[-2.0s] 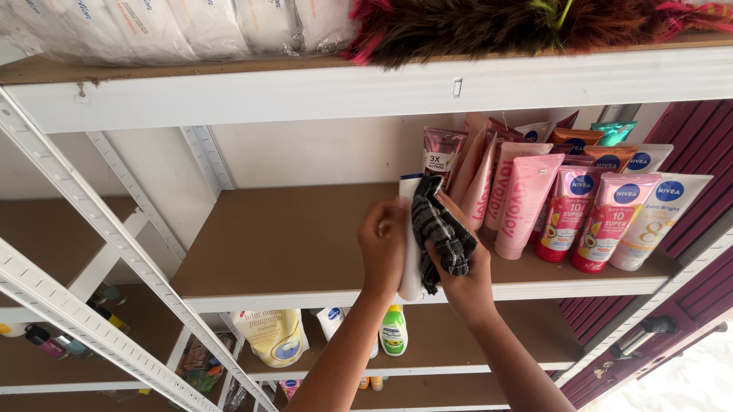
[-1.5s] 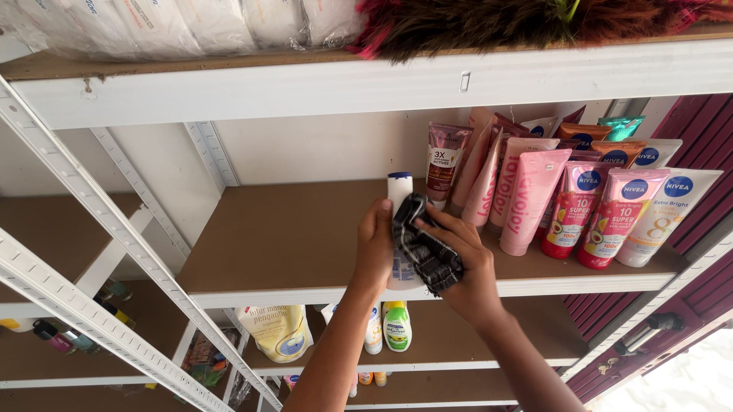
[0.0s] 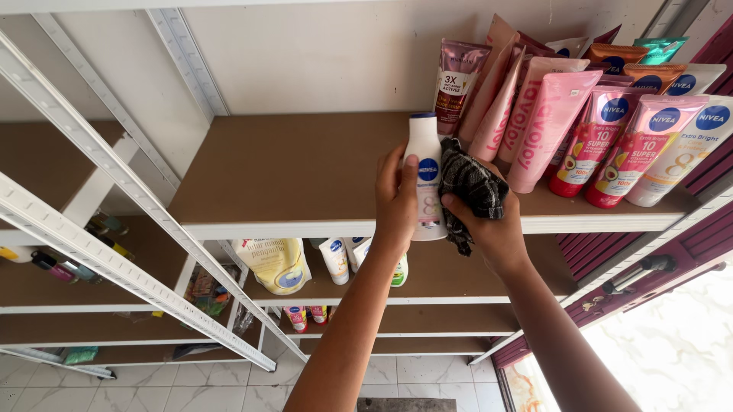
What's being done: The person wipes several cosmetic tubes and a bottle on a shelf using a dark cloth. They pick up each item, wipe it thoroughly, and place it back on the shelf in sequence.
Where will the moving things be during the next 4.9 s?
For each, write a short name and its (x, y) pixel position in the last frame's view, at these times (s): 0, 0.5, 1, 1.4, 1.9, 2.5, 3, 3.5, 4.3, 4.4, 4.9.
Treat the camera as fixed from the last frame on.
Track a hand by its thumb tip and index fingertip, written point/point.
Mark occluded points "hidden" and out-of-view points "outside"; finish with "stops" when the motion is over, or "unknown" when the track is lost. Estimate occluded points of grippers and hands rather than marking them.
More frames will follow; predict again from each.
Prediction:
white Nivea lotion bottle: (426, 179) (418, 182) (393, 174) (387, 194) (413, 191) (406, 184) (406, 212) (423, 208) (428, 207) (429, 206) (420, 197)
dark plaid cloth: (471, 190) (457, 196) (431, 223) (429, 234) (444, 208) (436, 207) (442, 199) (466, 170) (479, 170) (480, 169) (461, 169)
left hand: (415, 154)/(414, 137) (422, 167)/(407, 142) (387, 168)/(396, 162) (377, 180)/(378, 174) (395, 170)/(403, 154) (410, 179)/(402, 163) (387, 189)/(396, 171) (443, 225)/(420, 170) (407, 191)/(416, 187) (411, 187)/(420, 187) (428, 204)/(420, 182)
right hand: (444, 197)/(459, 161) (435, 202)/(449, 169) (425, 239)/(416, 203) (419, 255)/(420, 210) (424, 219)/(439, 182) (419, 215)/(431, 183) (425, 203)/(431, 177) (448, 177)/(451, 153) (458, 172)/(454, 158) (456, 173)/(452, 159) (442, 171)/(446, 154)

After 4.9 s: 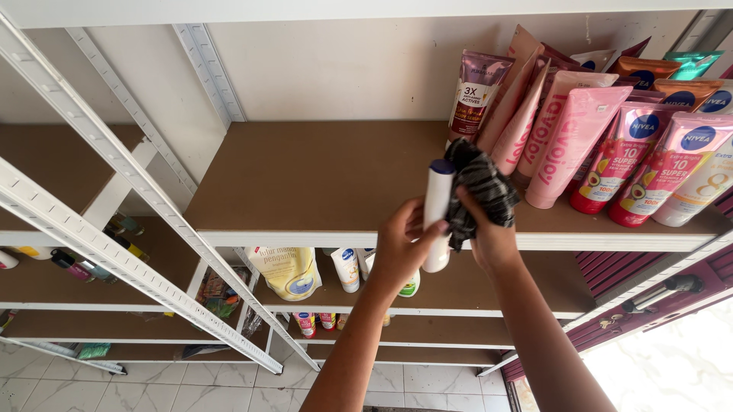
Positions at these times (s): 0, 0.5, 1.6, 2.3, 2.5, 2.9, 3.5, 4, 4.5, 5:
white Nivea lotion bottle: (438, 215) (400, 194) (347, 164) (322, 165) stops
dark plaid cloth: (481, 189) (440, 218) (439, 217) (441, 204) (445, 203) (543, 209) (693, 276) (615, 204) (457, 242) (447, 253)
bright pink Lavojoy tube: (573, 145) (573, 145) (573, 145) (573, 145) (573, 145) (573, 145) (583, 141) (526, 196) (445, 189) (434, 184)
left hand: (446, 224)/(438, 200) (389, 196)/(396, 181) (351, 168)/(338, 147) (326, 168)/(312, 147) (312, 160)/(284, 142) (478, 145)/(473, 127) (587, 180)/(560, 154) (522, 211)/(523, 187) (416, 201)/(441, 189) (406, 192)/(429, 177)
right hand: (461, 190)/(465, 173) (412, 229)/(427, 203) (439, 208)/(443, 196) (440, 195)/(443, 185) (446, 194)/(448, 185) (546, 202)/(548, 189) (701, 268)/(709, 259) (596, 215)/(639, 173) (459, 263)/(451, 216) (442, 277)/(441, 231)

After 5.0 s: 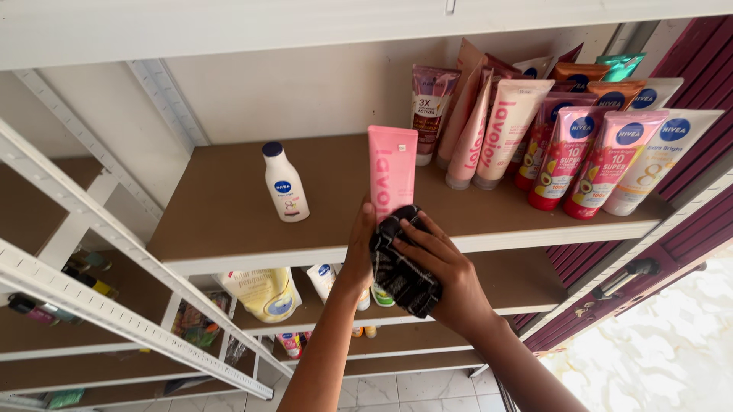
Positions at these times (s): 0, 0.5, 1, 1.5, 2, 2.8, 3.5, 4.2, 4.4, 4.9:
dark plaid cloth: (404, 262) (422, 215) (435, 184) (477, 189) (424, 246) (396, 266) (402, 277) (428, 255) (456, 200) (436, 250)
bright pink Lavojoy tube: (392, 197) (401, 222) (406, 228) (410, 231) (392, 224) (371, 214) (375, 205) (386, 215) (410, 233) (397, 222)
left hand: (366, 206)/(389, 190) (379, 221)/(394, 203) (385, 227)/(401, 209) (398, 232)/(392, 202) (372, 210)/(380, 192) (353, 208)/(368, 208) (350, 198)/(371, 200) (362, 198)/(386, 203) (383, 209)/(411, 219) (381, 199)/(392, 189)
right hand: (403, 285)/(396, 242) (419, 233)/(418, 193) (432, 186)/(434, 156) (468, 190)/(460, 178) (411, 255)/(413, 220) (398, 291)/(383, 244) (398, 294)/(392, 249) (413, 264)/(422, 219) (440, 198)/(449, 179) (425, 254)/(432, 217)

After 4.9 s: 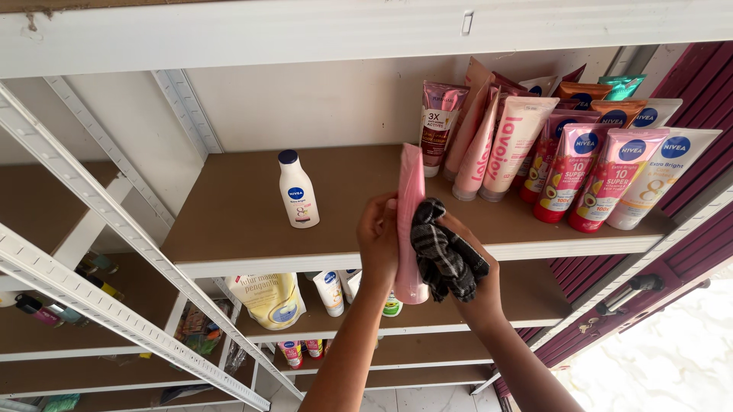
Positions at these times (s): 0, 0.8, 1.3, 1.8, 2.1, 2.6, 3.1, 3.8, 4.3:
dark plaid cloth: (446, 252) (431, 243) (440, 269) (460, 218) (451, 208) (439, 274) (428, 263) (463, 214) (451, 188)
bright pink Lavojoy tube: (408, 224) (401, 205) (391, 195) (417, 212) (416, 225) (393, 216) (395, 201) (426, 219) (421, 241)
left hand: (392, 201)/(402, 193) (387, 201)/(402, 199) (373, 187)/(386, 176) (401, 193)/(396, 174) (419, 211)/(409, 179) (380, 201)/(395, 186) (400, 200)/(392, 172) (426, 219)/(411, 192) (426, 244)/(409, 216)
right hand: (435, 256)/(442, 220) (425, 257)/(433, 214) (430, 282)/(432, 242) (443, 225)/(447, 207) (436, 211)/(445, 187) (430, 278)/(431, 246) (419, 281)/(427, 233) (446, 220)/(470, 182) (445, 196)/(456, 163)

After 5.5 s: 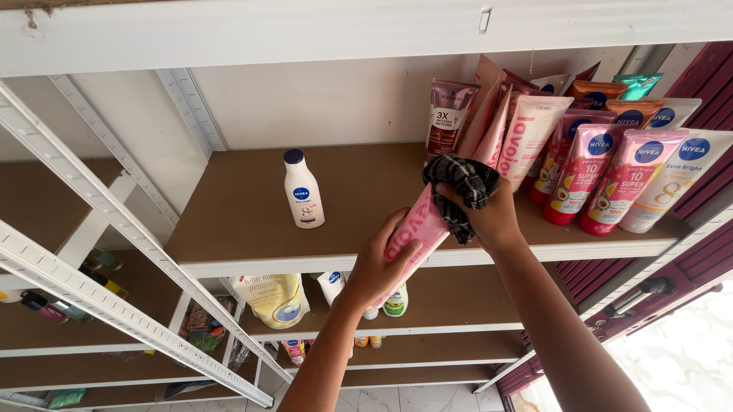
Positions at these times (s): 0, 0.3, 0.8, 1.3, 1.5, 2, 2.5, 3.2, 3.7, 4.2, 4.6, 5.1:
dark plaid cloth: (460, 190) (484, 176) (474, 190) (407, 210) (387, 209) (389, 205) (510, 186) (606, 216) (506, 186) (487, 190) (483, 186) (464, 211)
bright pink Lavojoy tube: (412, 238) (417, 237) (417, 229) (376, 179) (357, 182) (348, 183) stops
pale pink Lavojoy tube: (493, 134) (493, 134) (493, 134) (493, 134) (493, 134) (493, 134) (493, 134) (539, 120) (504, 182) (481, 215) (474, 218) (451, 208)
left hand: (422, 243)/(410, 211) (422, 240)/(412, 210) (425, 230)/(415, 207) (375, 183)/(360, 161) (357, 182)/(347, 163) (356, 195)/(314, 162) (478, 169)/(455, 129) (503, 171)/(484, 149) (459, 203)/(467, 189) (438, 222)/(446, 209) (437, 225)/(450, 211) (423, 211)/(439, 198)
right hand: (440, 188)/(443, 175) (467, 170)/(474, 155) (457, 185)/(464, 171) (392, 211)/(396, 196) (369, 207)/(378, 188) (375, 203)/(383, 185) (494, 181)/(507, 164) (590, 208)/(604, 198) (494, 204)/(508, 153) (481, 197)/(494, 159) (476, 189)/(487, 155) (453, 211)/(471, 176)

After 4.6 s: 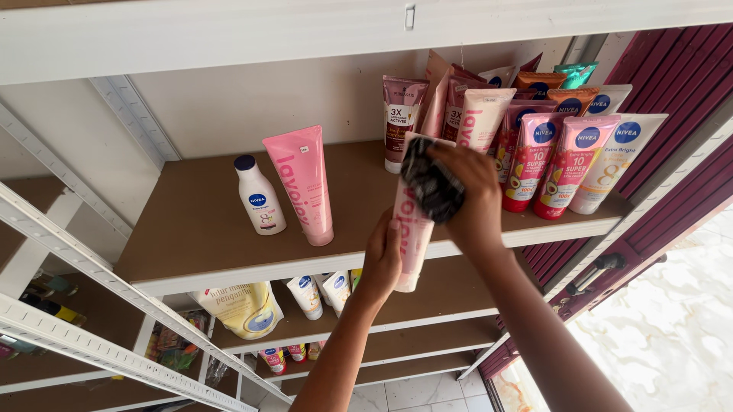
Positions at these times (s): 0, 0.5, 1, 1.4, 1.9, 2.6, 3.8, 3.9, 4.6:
dark plaid cloth: (432, 180) (415, 205) (410, 239) (427, 224) (450, 214) (420, 223) (427, 261) (436, 244) (443, 246)
pale pink Lavojoy tube: (411, 213) (390, 201) (380, 200) (384, 207) (396, 230) (387, 237) (385, 214) (390, 216) (393, 219)
left hand: (394, 221)/(407, 206) (378, 209)/(395, 195) (383, 210)/(391, 203) (387, 210)/(398, 207) (384, 229)/(381, 207) (394, 236)/(394, 212) (387, 211)/(372, 187) (390, 216)/(375, 192) (387, 206)/(395, 202)
right hand: (426, 183)/(432, 150) (405, 206)/(418, 171) (401, 248)/(408, 209) (415, 228)/(430, 194) (434, 217)/(438, 196) (408, 233)/(412, 193) (412, 263)/(423, 233) (422, 245)/(436, 219) (423, 243)/(420, 230)

